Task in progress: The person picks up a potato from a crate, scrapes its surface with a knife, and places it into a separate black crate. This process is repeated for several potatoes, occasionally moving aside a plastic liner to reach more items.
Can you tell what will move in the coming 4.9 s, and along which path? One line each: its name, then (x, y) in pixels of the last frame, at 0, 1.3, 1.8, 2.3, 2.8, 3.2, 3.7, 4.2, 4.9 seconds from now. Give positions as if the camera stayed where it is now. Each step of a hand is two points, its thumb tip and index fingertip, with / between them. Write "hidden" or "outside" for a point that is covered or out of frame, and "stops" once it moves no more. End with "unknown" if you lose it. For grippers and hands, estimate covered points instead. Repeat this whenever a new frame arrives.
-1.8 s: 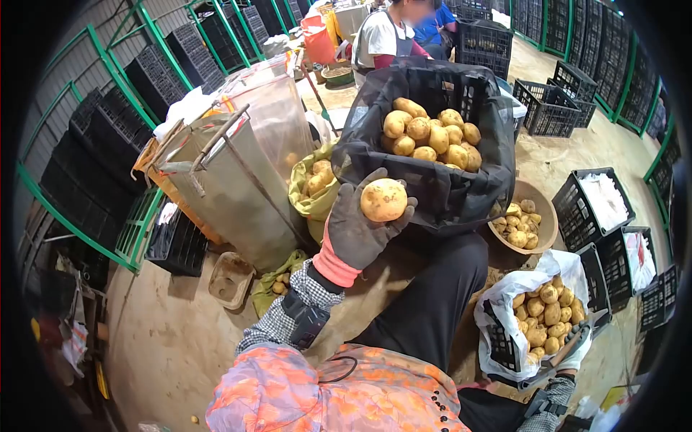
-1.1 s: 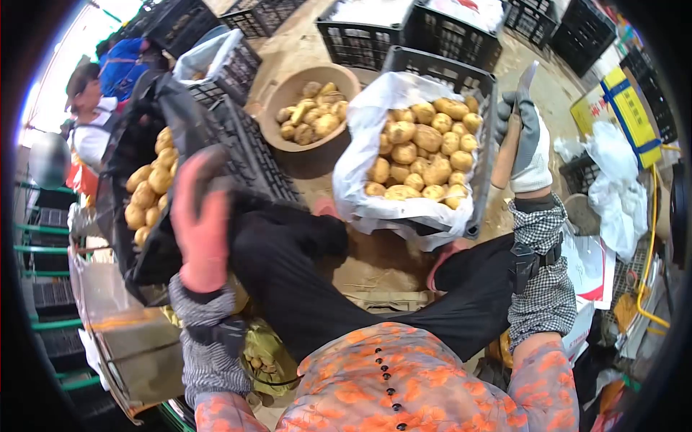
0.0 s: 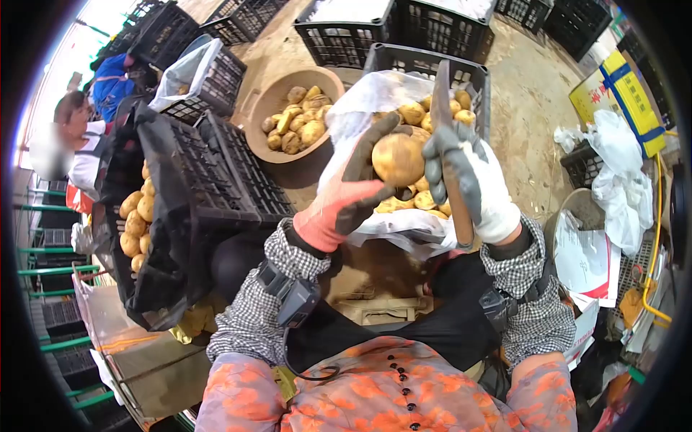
knife with wooden handle: (449, 157) (379, 201) (388, 187) (388, 193) (396, 190) (394, 188) (426, 175) (463, 161) (466, 146)
oval yellow potato with dirt marks: (398, 160) (364, 186) (366, 193) (363, 194) (366, 194) (358, 185) (357, 185) (209, 328) hidden
left hand: (395, 186)/(393, 120) (364, 215)/(366, 160) (360, 216)/(361, 161) (363, 220)/(367, 166) (362, 219)/(363, 166) (360, 215)/(357, 152) (360, 209)/(343, 149) (204, 351)/(201, 293) (81, 367)/(74, 358)
right hand: (445, 148)/(432, 148) (381, 214)/(390, 211) (383, 203)/(389, 202) (384, 205)/(383, 206) (385, 182)/(383, 206) (387, 182)/(388, 207) (420, 151)/(412, 169) (455, 126)/(445, 132) (457, 118)/(449, 121)

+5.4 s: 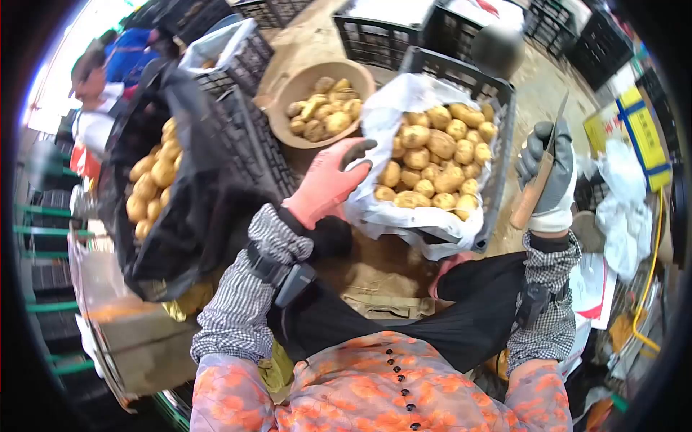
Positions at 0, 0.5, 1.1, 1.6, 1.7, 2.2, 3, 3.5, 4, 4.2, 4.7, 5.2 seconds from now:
knife with wooden handle: (546, 160) (563, 135) (482, 164) (446, 178) (437, 169) (407, 168) (439, 159) (429, 170) (422, 151) (414, 162) (433, 151) (420, 156)
long yellow potato with dirt patches: hidden (414, 126) (449, 146) (426, 161) (419, 156) (395, 152) (399, 151) (406, 153) (389, 149) (392, 156) stops
left hand: (365, 168)/(371, 145) (418, 147)/(415, 121) (456, 171)/(442, 117) (429, 182)/(425, 136) (421, 176)/(417, 133) (396, 174)/(388, 129) (376, 134)/(387, 131) (388, 153)/(385, 134) (402, 172)/(380, 130) (410, 177)/(390, 135) (401, 180)/(384, 131) (400, 180)/(392, 137)
right hand: (556, 132)/(537, 131) (573, 111)/(565, 123) (480, 154)/(473, 168) (439, 182)/(436, 190) (434, 178)/(430, 183) (412, 180)/(412, 174) (424, 144)/(422, 152) (428, 144)/(415, 152) (423, 152)/(419, 150) (418, 167)/(421, 163) (431, 149)/(427, 161) (423, 160)/(420, 167)

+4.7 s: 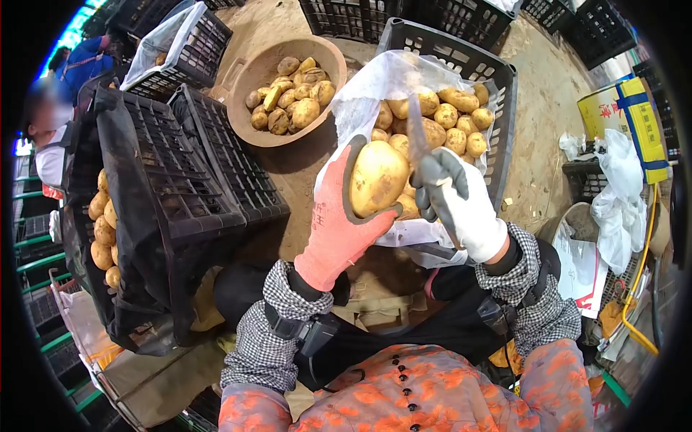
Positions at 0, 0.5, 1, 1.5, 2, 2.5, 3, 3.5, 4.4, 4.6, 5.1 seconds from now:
knife with wooden handle: (427, 173) (410, 182) (420, 186) (389, 216) (460, 197) (546, 159) (525, 146) (434, 188) (459, 183) (522, 157) (545, 140)
long yellow potato with dirt patches: (378, 178) (377, 189) (375, 195) (358, 201) (174, 205) hidden hidden hidden hidden hidden hidden
round yellow potato: hidden hidden hidden hidden hidden hidden (410, 173) (356, 200) (346, 205) (88, 224) hidden
left hand: (385, 210)/(359, 145) (385, 220)/(371, 153) (338, 167)/(370, 155) (320, 179)/(357, 170) (129, 239)/(156, 181) (419, 195)/(405, 161) (426, 178)/(409, 150) (291, 183)/(360, 156) (372, 243)/(303, 157) (84, 266)/(93, 182) (407, 164)/(398, 133)
right hand: (426, 173)/(419, 185) (415, 190)/(410, 195) (424, 176)/(405, 182) (401, 230)/(399, 212) (470, 152)/(447, 177) (563, 116)/(541, 98) (543, 93)/(520, 103) (441, 188)/(418, 184) (456, 138)/(439, 167) (548, 109)/(510, 118) (569, 105)/(535, 103)

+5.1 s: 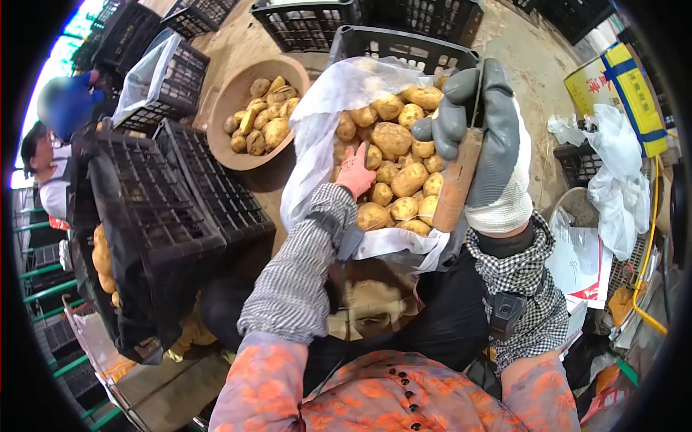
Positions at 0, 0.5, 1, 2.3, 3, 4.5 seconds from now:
knife with wooden handle: (472, 132) (362, 129) (325, 200) (333, 213) (321, 225) (322, 217)
yellow potato with dirt patches: (348, 176) (339, 161) (301, 217) (306, 212) (313, 224) (297, 223)
left hand: (375, 171)/(363, 141) (357, 187)/(330, 128) (321, 238)/(291, 178) (282, 195)/(314, 182) (331, 243)/(308, 187) (316, 253)/(298, 179)
right hand: (500, 81)/(454, 90) (369, 150)/(365, 158) (334, 209)/(339, 200) (326, 190)/(327, 205) (330, 234)/(331, 215) (315, 196)/(319, 212)

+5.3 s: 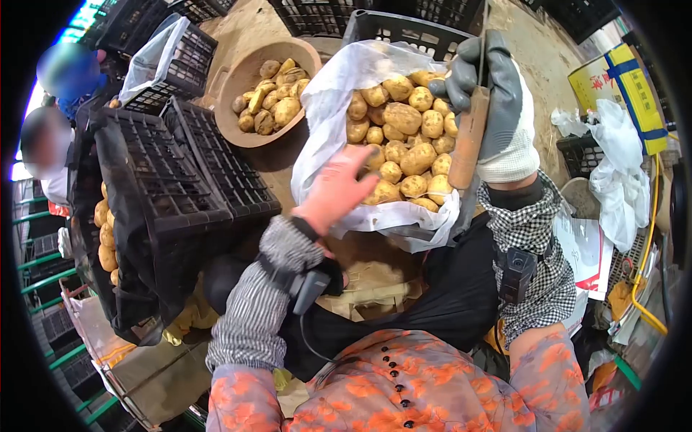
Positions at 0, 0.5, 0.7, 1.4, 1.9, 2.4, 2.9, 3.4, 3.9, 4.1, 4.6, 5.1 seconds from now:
knife with wooden handle: (479, 95) (476, 95) (383, 118) (348, 146) (367, 142) (355, 150) (347, 161) (338, 163) (378, 149) (364, 152) (411, 136) (408, 132)
large flat round potato: (383, 192) (382, 151) (335, 154) (307, 158) (317, 155) (321, 166) (311, 160) (309, 161) (320, 149) (299, 156) (265, 201) (74, 285)
left hand: (374, 178)/(371, 150) (363, 130)/(382, 128) (289, 138)/(326, 117) (315, 184)/(291, 123) (311, 176)/(296, 120) (327, 209)/(309, 128) (341, 199)/(289, 127) (339, 199)/(282, 128) (279, 168)/(295, 131) (298, 191)/(279, 129) (284, 244)/(249, 150) (76, 286)/(62, 261)
right hand: (499, 46)/(462, 56) (489, 52)/(460, 64) (394, 116)/(385, 124) (344, 137)/(351, 155) (364, 120)/(362, 142) (354, 159)/(356, 155) (339, 170)/(349, 177) (337, 161)/(353, 167) (372, 128)/(366, 141) (356, 139)/(353, 149) (414, 87)/(400, 108) (404, 85)/(397, 108)

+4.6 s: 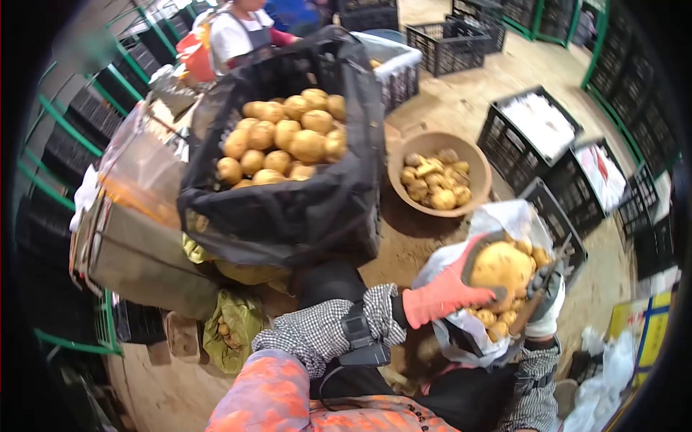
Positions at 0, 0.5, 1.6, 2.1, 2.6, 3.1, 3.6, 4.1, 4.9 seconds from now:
knife with wooden handle: (540, 289) (536, 286) (601, 298) (598, 293) (524, 278) (513, 274) (535, 281) (528, 282) (518, 283)
large flat round potato: (501, 272) (274, 137) hidden hidden hidden hidden hidden hidden hidden
large oblong dusty potato: hidden hidden (494, 294) (519, 290) (510, 267) (502, 266) (517, 268) (502, 266) (499, 269)
left hand: (494, 300)/(499, 236) (267, 140)/(264, 101) (496, 310)/(503, 289) (517, 294)/(523, 275) (507, 284)/(507, 236) (498, 291)/(502, 233) (511, 285)/(511, 237) (504, 294)/(498, 238) (496, 297)/(499, 240)
right hand: (561, 267)/(545, 271) (554, 262)/(541, 270) (622, 288)/(611, 277) (618, 281)/(606, 270) (522, 285)/(523, 279) (509, 286)/(512, 276) (542, 272)/(529, 275) (531, 275)/(519, 281) (521, 277)/(510, 279)

